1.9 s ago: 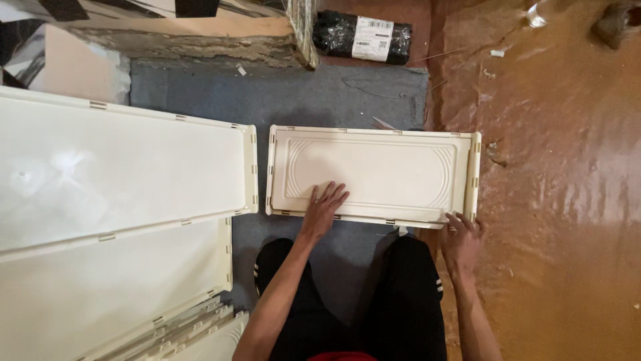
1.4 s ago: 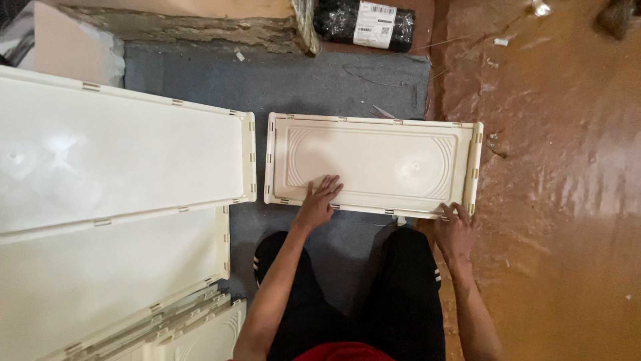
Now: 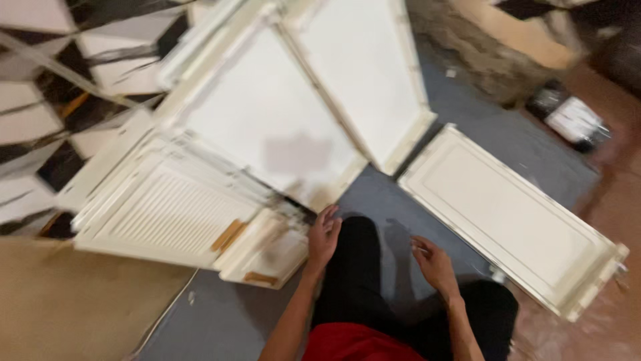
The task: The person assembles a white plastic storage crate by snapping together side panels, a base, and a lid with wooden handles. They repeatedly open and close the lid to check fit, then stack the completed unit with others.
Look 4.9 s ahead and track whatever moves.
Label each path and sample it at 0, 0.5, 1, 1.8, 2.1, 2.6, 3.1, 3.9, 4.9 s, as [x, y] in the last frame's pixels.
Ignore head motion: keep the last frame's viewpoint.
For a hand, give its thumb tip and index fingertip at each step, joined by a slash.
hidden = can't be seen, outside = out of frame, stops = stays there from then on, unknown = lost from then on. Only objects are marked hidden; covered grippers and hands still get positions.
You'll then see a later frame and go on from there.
small white door with wooden handle: [274, 257] [253, 255] [265, 252] [427, 187] [468, 193] [476, 164] [465, 170] [437, 218] [331, 179]
left hand: [338, 219]/[332, 205] [230, 274]/[206, 281] [230, 271]/[216, 268] [394, 209]/[391, 196] [414, 206]/[419, 201] [432, 183]/[429, 178] [415, 188]/[413, 190] [399, 198]/[388, 185] [315, 205]/[313, 203]
right hand: [414, 245]/[414, 234] [275, 243]/[273, 221] [293, 226]/[296, 214] [462, 246]/[466, 234] [494, 238]/[501, 233] [492, 186]/[500, 182] [473, 194]/[478, 192] [452, 227]/[457, 211] [364, 197]/[369, 169]

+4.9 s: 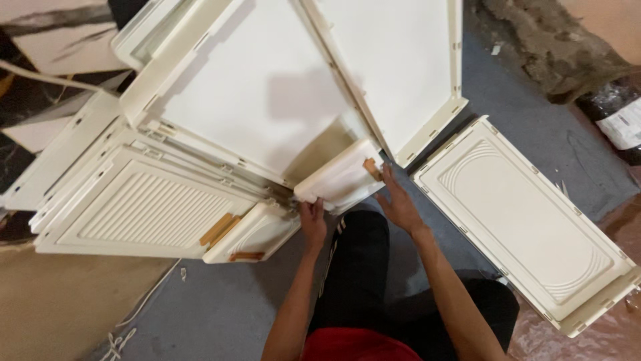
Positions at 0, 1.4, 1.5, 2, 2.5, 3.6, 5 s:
small white door with wooden handle: [343, 178] [350, 161] stops
ribbed white double-door panel: [210, 226] [222, 216] [223, 214] [212, 226] [212, 222] [239, 209] [440, 195]
left hand: [320, 201]/[318, 197] [151, 265]/[135, 263] [148, 266]/[136, 259] [123, 281]/[111, 273] [102, 288]/[78, 278] [90, 271]/[62, 259] [413, 195]/[408, 178]
right hand: [376, 196]/[384, 166] [225, 215]/[222, 182] [224, 213]/[224, 181] [219, 214]/[215, 195] [217, 200]/[213, 182] [281, 205]/[294, 166] [492, 313]/[492, 301]

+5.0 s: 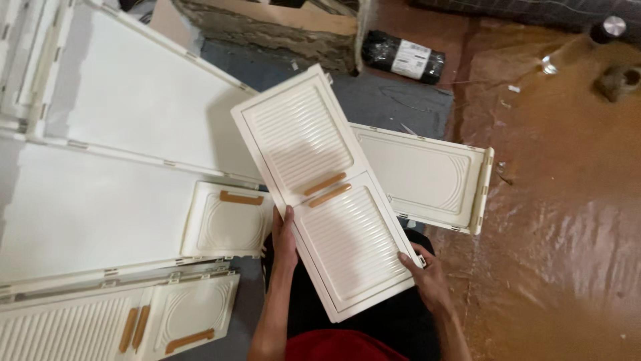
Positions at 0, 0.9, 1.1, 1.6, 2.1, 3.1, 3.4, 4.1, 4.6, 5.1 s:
ribbed white double-door panel: [327, 190] [374, 143] [396, 161] [398, 207] [381, 208] [396, 151] stops
left hand: [289, 209]/[284, 196] [343, 181]/[335, 160] [345, 178]/[345, 153] [353, 182]/[365, 168] [302, 182]/[291, 170] [325, 135]/[312, 124] [322, 135]/[310, 124] [322, 134]/[311, 121] [321, 135]/[314, 122] [323, 132]/[308, 122]
right hand: [398, 257]/[398, 247] [409, 233]/[407, 224] [422, 232]/[435, 215] [543, 234]/[518, 215] [471, 238]/[467, 234] [468, 192]/[475, 181] [481, 202]/[487, 193] [474, 200]/[484, 186] [477, 200]/[483, 193] [462, 202]/[478, 183]

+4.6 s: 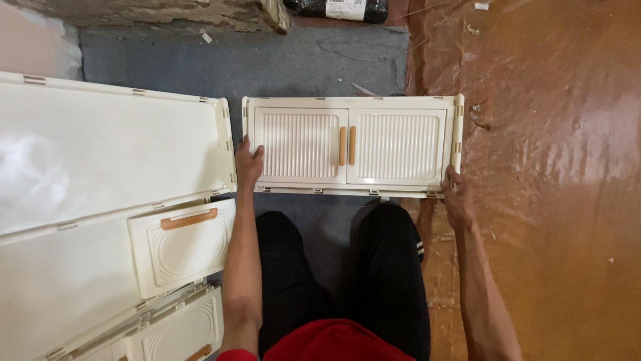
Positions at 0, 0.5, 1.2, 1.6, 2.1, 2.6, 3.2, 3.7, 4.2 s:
left hand: [259, 146]/[247, 133] [259, 146]/[240, 136] [261, 148]/[242, 138] [267, 152]/[246, 144] [264, 159]/[246, 146] [274, 175]/[254, 145] [276, 170]/[260, 151] [275, 188]/[248, 150] [275, 192]/[244, 150]
right hand: [442, 182]/[448, 170] [426, 189]/[439, 164] [433, 189]/[442, 148] [368, 192]/[384, 151] [364, 192]/[379, 147] [324, 193]/[339, 148] stops

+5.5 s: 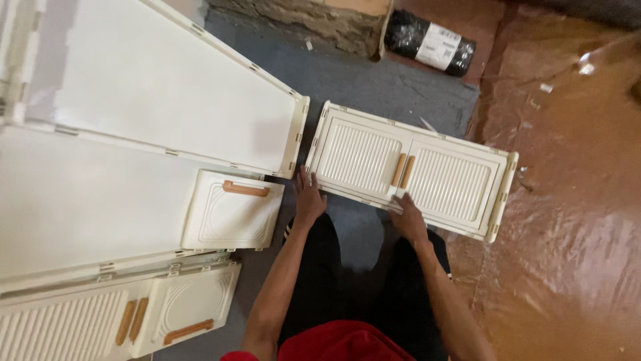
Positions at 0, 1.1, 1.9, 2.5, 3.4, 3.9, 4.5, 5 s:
small white door with wooden handle: [232, 211] [233, 228] [338, 193] [364, 155] [365, 152] [368, 149] stops
left hand: [325, 196]/[311, 173] [250, 255]/[248, 253] [309, 183]/[304, 175] [320, 152]/[315, 145] [338, 113]/[335, 118] [335, 135]/[332, 126] [335, 141]/[332, 141] [328, 170]/[325, 159]
right hand: [388, 210]/[396, 193] [313, 235]/[311, 219] [367, 206]/[380, 190] [387, 167]/[399, 161] [387, 163]/[394, 159] [390, 160]/[398, 153] stops

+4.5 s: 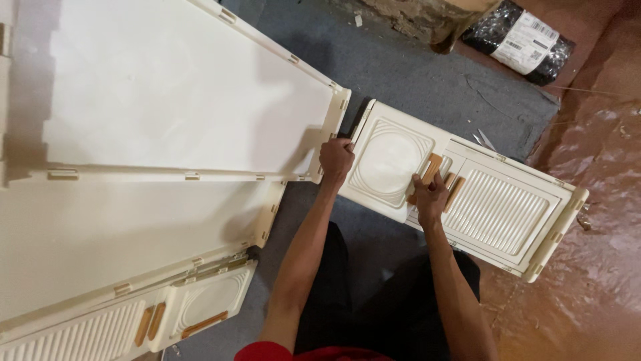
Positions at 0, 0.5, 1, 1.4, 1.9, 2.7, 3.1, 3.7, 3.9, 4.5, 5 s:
small white door with wooden handle: [393, 161] [395, 161] [381, 163] [375, 172] stops
small white door with wooden handle: [206, 304] [206, 304] [206, 304] [206, 304] [206, 304] [196, 311] [216, 325] [287, 293] [337, 279] [466, 218] [466, 215]
left hand: [354, 144]/[351, 143] [340, 176]/[340, 163] [327, 177]/[325, 167] [321, 200]/[312, 183] [253, 300]/[244, 284] outside outside [200, 349]/[212, 320] [273, 312]/[283, 287] [457, 199]/[459, 193] [469, 187]/[465, 186]
right hand: [415, 175]/[424, 169] [419, 177]/[426, 169] [403, 177]/[416, 170] [394, 192]/[412, 175] [344, 277]/[344, 259] [182, 347]/[167, 319] [210, 347]/[206, 315] outside/[328, 342] [395, 360]/[401, 330] [564, 273]/[581, 264] [574, 223]/[571, 212]

